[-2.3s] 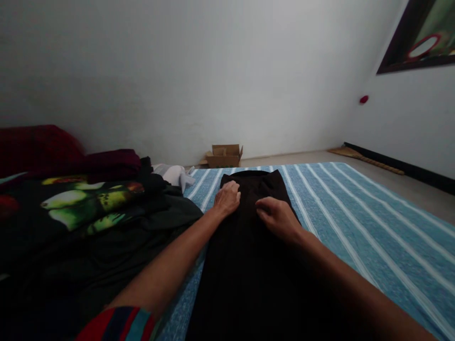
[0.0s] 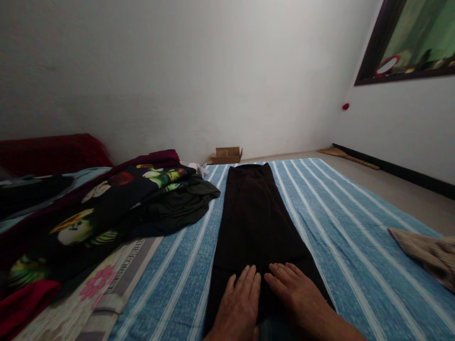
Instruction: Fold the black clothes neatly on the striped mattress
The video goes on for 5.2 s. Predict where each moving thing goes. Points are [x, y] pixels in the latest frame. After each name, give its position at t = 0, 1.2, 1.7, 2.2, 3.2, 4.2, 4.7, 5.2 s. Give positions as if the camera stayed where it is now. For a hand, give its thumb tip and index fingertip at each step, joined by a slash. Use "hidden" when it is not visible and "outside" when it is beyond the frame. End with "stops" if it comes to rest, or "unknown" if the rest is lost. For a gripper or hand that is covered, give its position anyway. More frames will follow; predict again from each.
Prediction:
black suit jacket: [259, 237] [256, 226] [256, 229] [255, 234] [256, 215] [257, 214] [253, 199] [253, 199]
left hand: [262, 329]/[261, 278] [235, 301]/[263, 261] unknown
right hand: [279, 292]/[263, 278] [313, 269]/[281, 263] unknown

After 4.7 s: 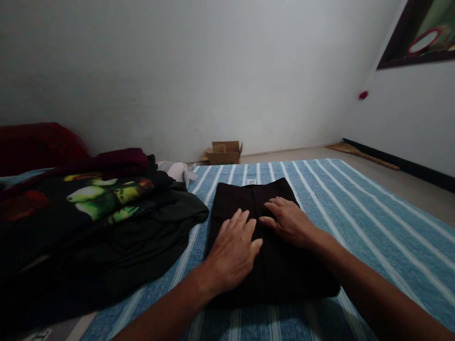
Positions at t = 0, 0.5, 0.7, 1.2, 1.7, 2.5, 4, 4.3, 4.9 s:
black suit jacket: [264, 242] [264, 242] [264, 242] [264, 242] [260, 243] [263, 238] [281, 306] [281, 306] [283, 299]
left hand: [259, 242]/[258, 223] [262, 247]/[251, 223] [257, 221]/[244, 203] [246, 208]/[237, 196] [232, 198]/[229, 195] [225, 181]/[229, 183] outside outside outside/[209, 340]
right hand: [261, 220]/[263, 210] [260, 222]/[267, 204] [260, 202]/[267, 190] [266, 196]/[273, 185] [278, 195]/[282, 195] [287, 184]/[284, 181] outside outside [379, 339]/outside

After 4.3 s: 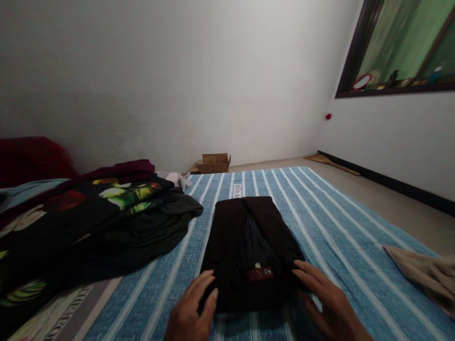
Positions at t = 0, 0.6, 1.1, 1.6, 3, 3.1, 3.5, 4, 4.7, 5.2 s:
left hand: [215, 293]/[217, 278] [207, 281]/[207, 278] [216, 298]/[211, 297] [206, 288]/[201, 292] [202, 286]/[199, 293] [202, 288]/[197, 295] [202, 286]/[196, 295] [203, 286]/[196, 296] [207, 284]/[205, 287] [206, 283]/[200, 279]
right hand: [304, 293]/[292, 274] [308, 266]/[307, 274] [305, 265]/[304, 277] [305, 267]/[306, 280] [243, 242]/[241, 229] [243, 246]/[242, 231] [234, 248]/[239, 229] [236, 233]/[238, 220] [232, 258]/[241, 233] [234, 281]/[240, 255]

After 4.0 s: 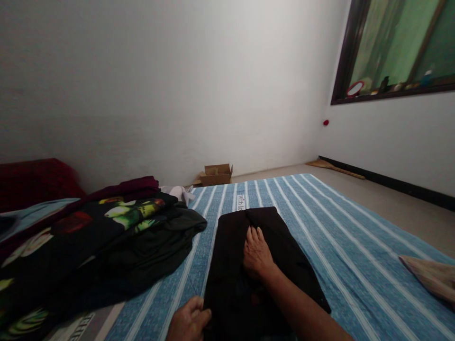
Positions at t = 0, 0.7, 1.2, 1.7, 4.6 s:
left hand: [211, 308]/[204, 320] [214, 306]/[213, 309] [214, 305]/[207, 301] [244, 279]/[244, 270] [273, 271]/[263, 249]
right hand: [242, 248]/[244, 233] [240, 275]/[247, 247] [243, 301]/[248, 272] [334, 300]/[324, 298] unknown

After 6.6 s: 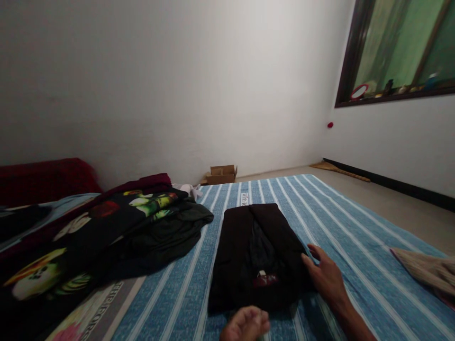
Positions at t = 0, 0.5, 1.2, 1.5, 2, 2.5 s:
right hand: [304, 253]/[306, 246] [302, 252]/[305, 247] [300, 251]/[303, 249] [299, 252]/[298, 247] [301, 250]/[303, 249] [302, 264]/[302, 273]

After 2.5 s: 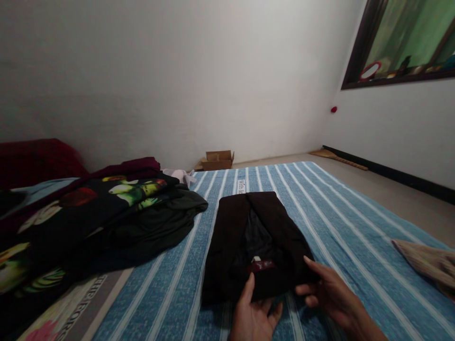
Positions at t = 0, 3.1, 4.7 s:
black suit jacket: [255, 246] [259, 262] [263, 258]
left hand: [257, 275]/[263, 274] [206, 239]/[206, 238] [235, 215]/[240, 212]
right hand: [300, 258]/[299, 265] [308, 246]/[304, 249] unknown

